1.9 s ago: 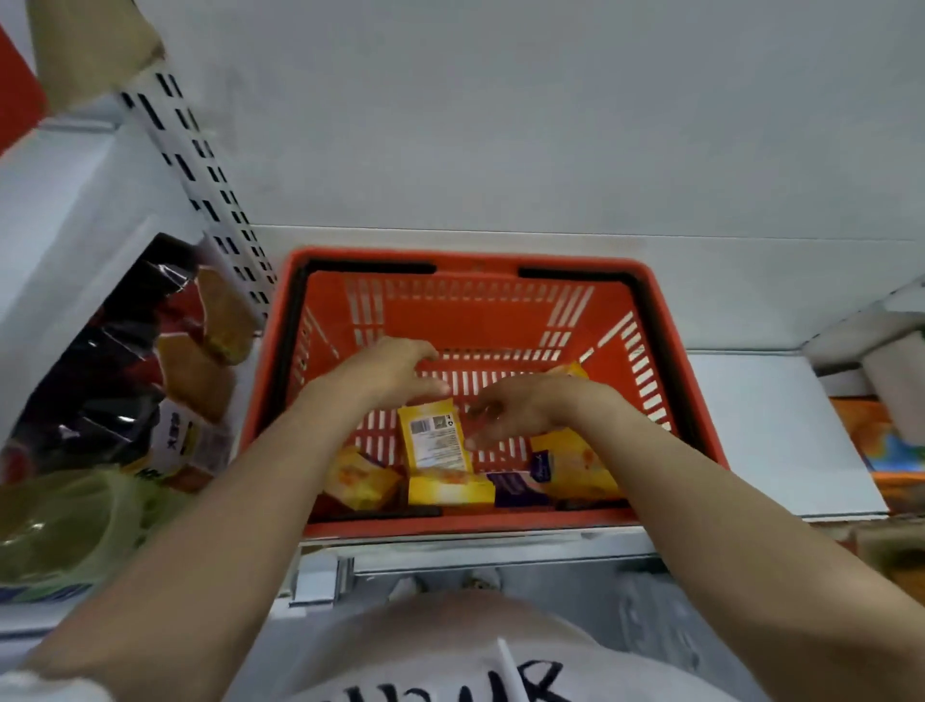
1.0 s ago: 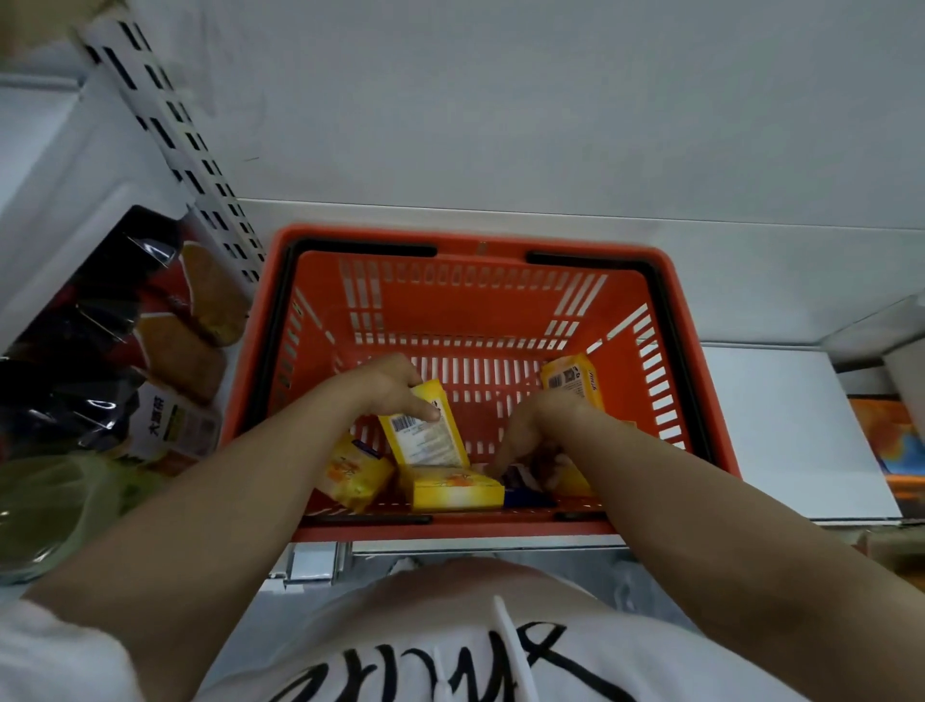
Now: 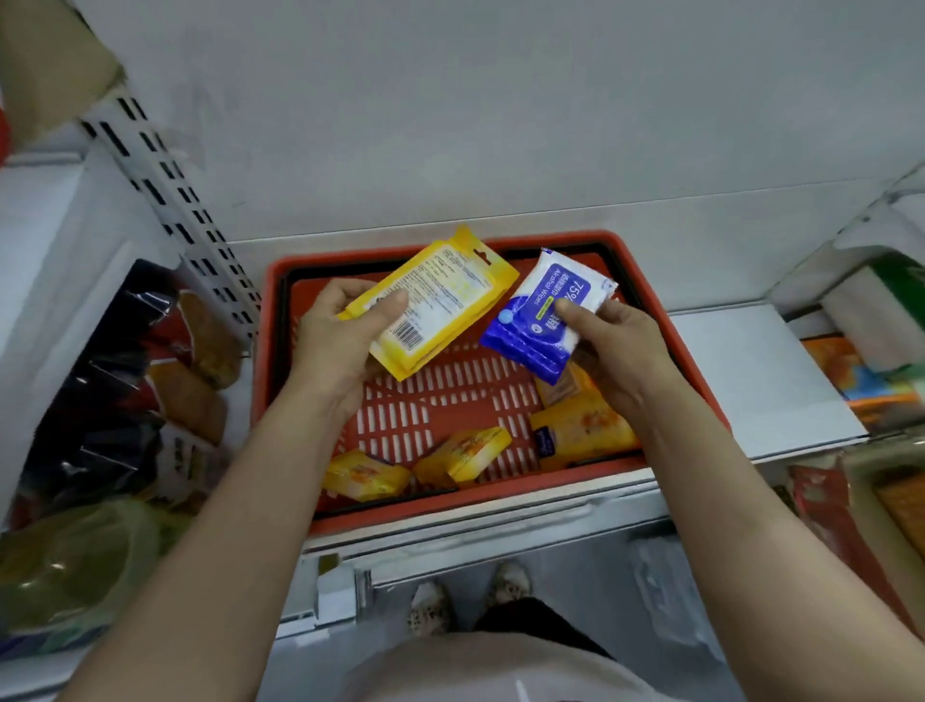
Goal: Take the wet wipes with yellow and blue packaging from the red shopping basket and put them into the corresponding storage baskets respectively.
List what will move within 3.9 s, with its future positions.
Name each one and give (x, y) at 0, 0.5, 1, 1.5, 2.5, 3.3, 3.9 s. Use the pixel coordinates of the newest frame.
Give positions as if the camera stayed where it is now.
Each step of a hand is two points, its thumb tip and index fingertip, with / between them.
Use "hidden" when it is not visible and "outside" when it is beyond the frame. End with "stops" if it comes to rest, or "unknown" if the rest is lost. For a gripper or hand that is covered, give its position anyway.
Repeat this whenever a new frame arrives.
yellow wet wipe pack: (431, 302) (852, 452) outside outside outside outside outside
blue alcohol wipe pack: (549, 314) (895, 474) outside outside outside outside outside
left hand: (402, 295)/(383, 291) (729, 408)/(716, 384) outside outside outside outside outside
right hand: (557, 305)/(558, 302) (884, 423)/(875, 427) outside outside outside outside outside

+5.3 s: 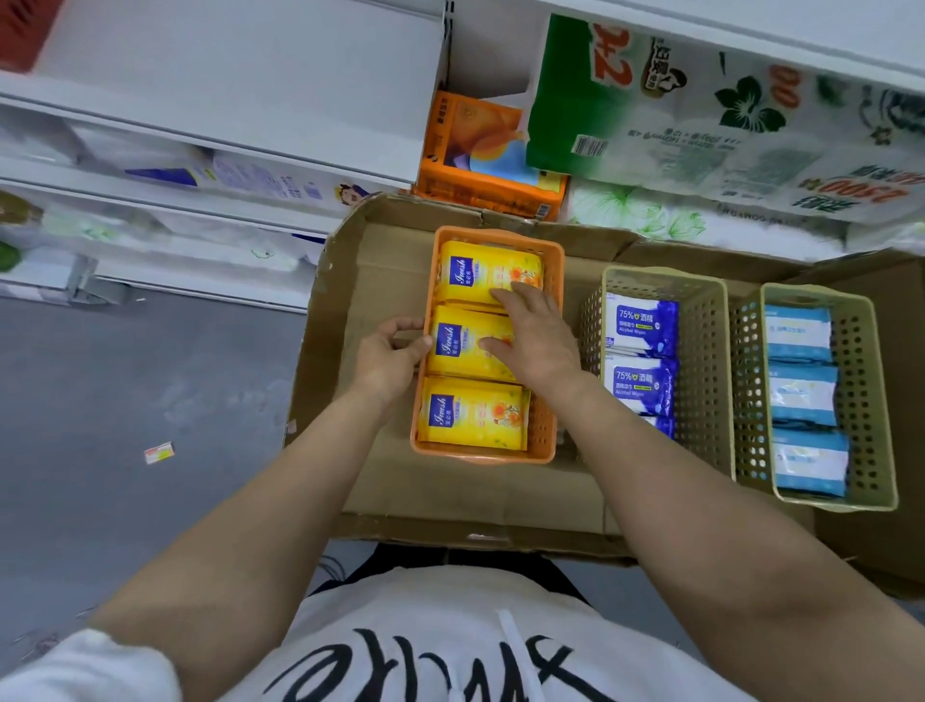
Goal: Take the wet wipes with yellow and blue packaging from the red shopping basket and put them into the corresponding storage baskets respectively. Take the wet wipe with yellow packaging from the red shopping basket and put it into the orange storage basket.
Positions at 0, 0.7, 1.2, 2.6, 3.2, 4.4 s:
left hand: (431, 333)/(424, 325) (299, 266)/(251, 214) outside outside outside outside
right hand: (484, 338)/(497, 288) (454, 209)/(459, 151) outside outside outside outside

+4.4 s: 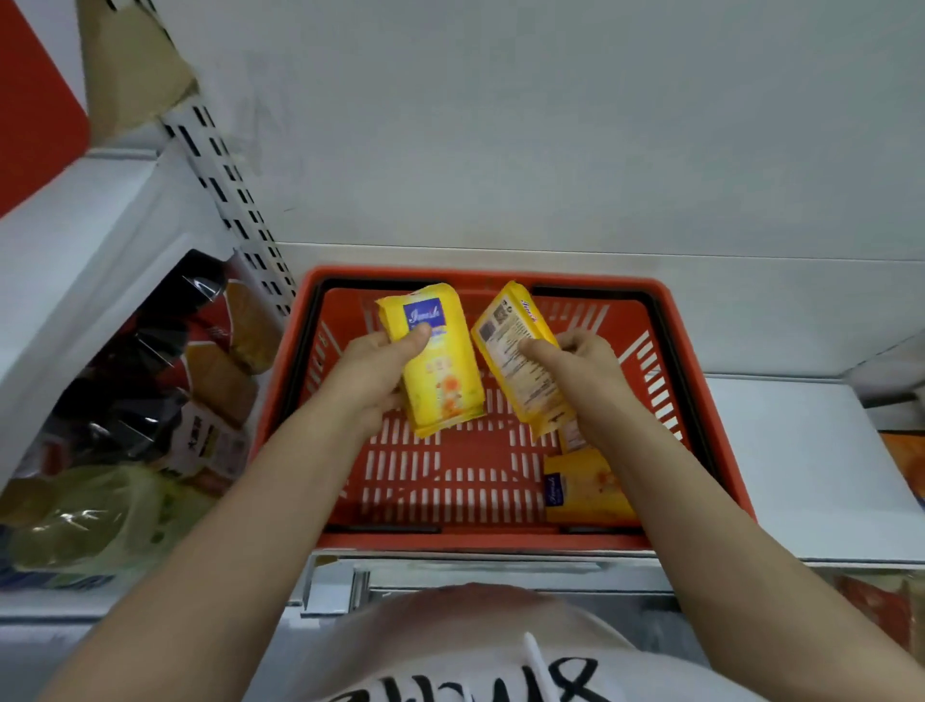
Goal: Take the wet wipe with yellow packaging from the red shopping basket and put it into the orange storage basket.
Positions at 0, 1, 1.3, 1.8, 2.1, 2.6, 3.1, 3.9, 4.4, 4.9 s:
yellow wet wipe pack: (522, 356) (776, 487) outside outside outside outside outside outside stops
yellow wet wipe pack: (432, 359) (632, 429) outside outside outside outside outside outside outside outside
left hand: (434, 332)/(436, 336) (606, 364)/(614, 363) outside outside outside outside outside outside outside outside
right hand: (517, 343)/(538, 351) (821, 412)/(840, 398) outside outside outside outside outside outside outside outside

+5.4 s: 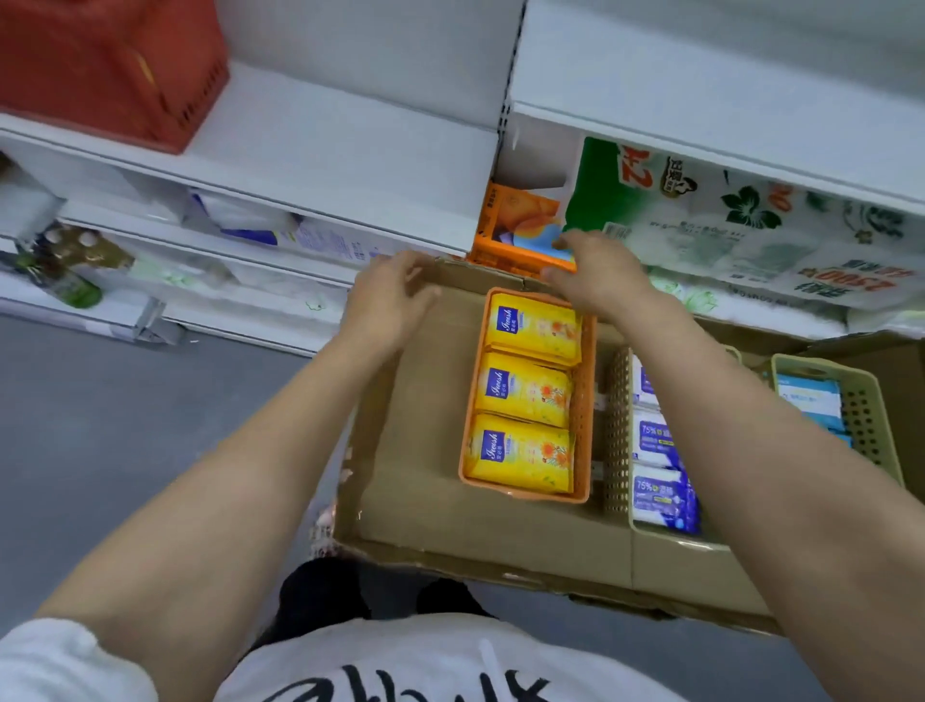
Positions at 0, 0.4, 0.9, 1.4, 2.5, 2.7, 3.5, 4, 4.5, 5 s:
yellow wet wipe pack: hidden hidden hidden outside (111, 55) outside outside outside outside (252, 203)
yellow wet wipe pack: hidden hidden hidden outside (112, 28) (137, 52) (136, 94) outside outside (274, 319)
left hand: (435, 289)/(430, 262) (121, 179)/(94, 109) outside outside (86, 25)/(96, 48) outside outside outside outside (190, 182)/(233, 176)
right hand: (543, 268)/(557, 242) (339, 172)/(364, 117) (1, 126)/(17, 69) outside outside (121, 4)/(136, 18) (106, 81)/(171, 54) outside outside (261, 338)/(324, 322)

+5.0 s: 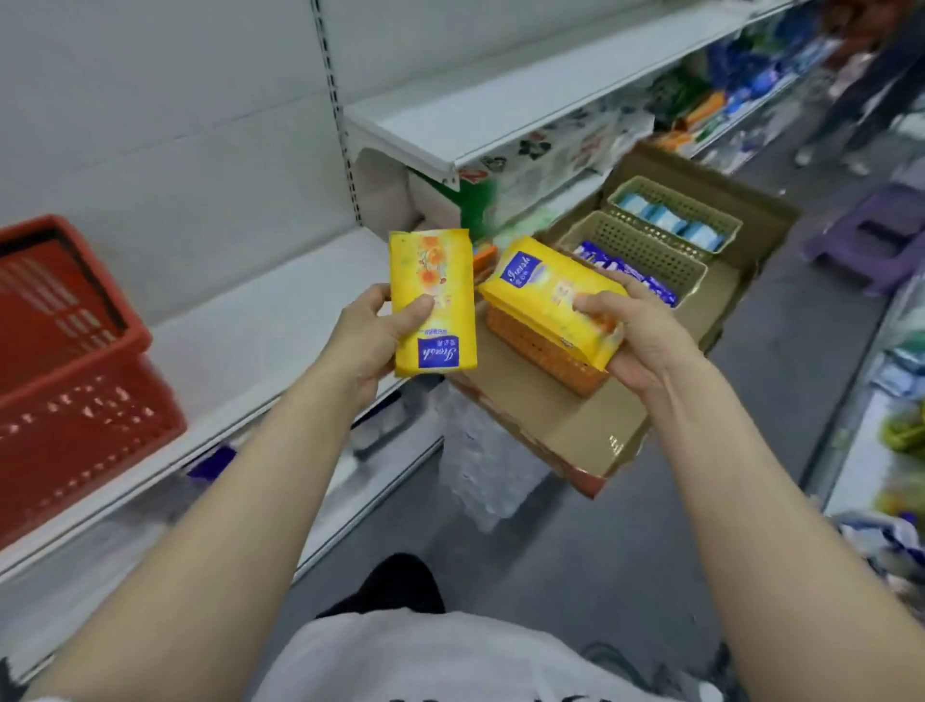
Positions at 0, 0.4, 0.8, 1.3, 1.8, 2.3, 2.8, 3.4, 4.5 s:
yellow wet wipe pack: (432, 301) (530, 248) (520, 231) (532, 296) (585, 322) (616, 325) (606, 334) (610, 327) (610, 327)
yellow wet wipe pack: (558, 301) (621, 262) (605, 268) (579, 295) (595, 280) (595, 280) (595, 280) (581, 290) (566, 304)
left hand: (430, 298)/(417, 292) (535, 247)/(521, 243) (529, 228)/(508, 235) (536, 298)/(516, 308) (579, 320)/(561, 328) (567, 339)/(551, 347) (559, 345)/(549, 344) (555, 306)/(522, 305) (546, 302)/(517, 286)
right hand: (573, 306)/(583, 272) (629, 262)/(645, 247) (609, 257)/(608, 243) (574, 287)/(561, 276) (567, 273)/(553, 261) (613, 313)/(601, 306) (601, 331)/(584, 314) (577, 293)/(563, 277) (555, 290)/(534, 267)

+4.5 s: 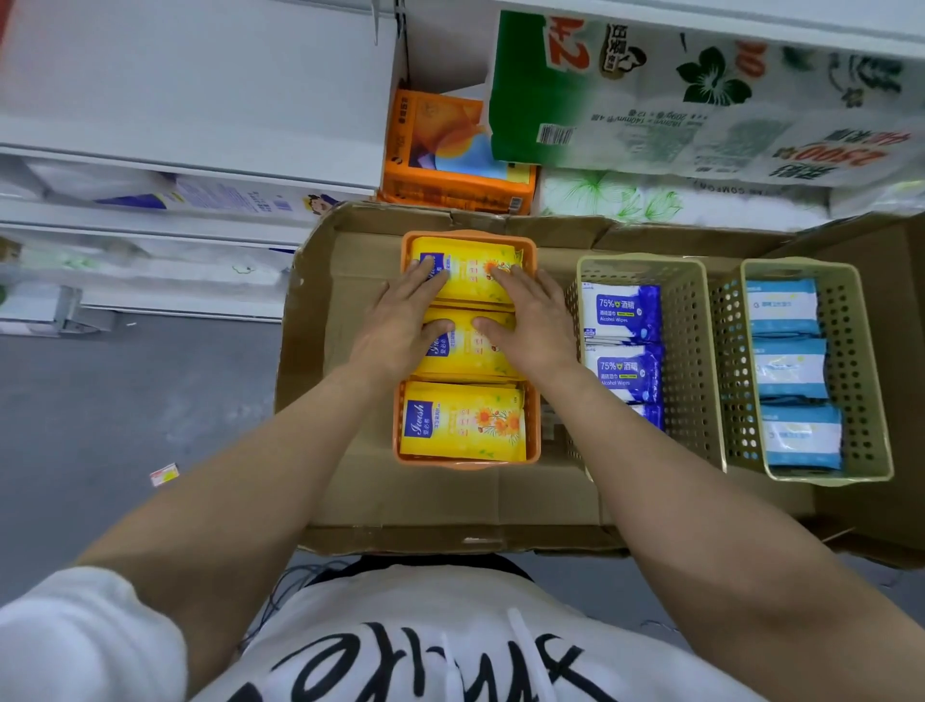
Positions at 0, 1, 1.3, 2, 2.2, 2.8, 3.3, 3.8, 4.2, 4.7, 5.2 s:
left hand: (446, 319)/(439, 267) (441, 415)/(433, 354) (426, 370)/(400, 328) (427, 352)/(401, 305) (434, 348)/(405, 303) (592, 351)/(570, 324) (584, 324)/(565, 304) (582, 349)/(562, 290) (578, 346)/(560, 288) (584, 361)/(563, 304) (578, 371)/(561, 326)
right hand: (477, 315)/(496, 263) (478, 420)/(493, 344) (518, 354)/(543, 326) (541, 356)/(546, 337) (547, 353)/(552, 336) (634, 381)/(644, 343) (609, 381)/(602, 340) (606, 378)/(598, 335) (613, 347)/(615, 299) (606, 380)/(611, 327) (612, 389)/(618, 342)

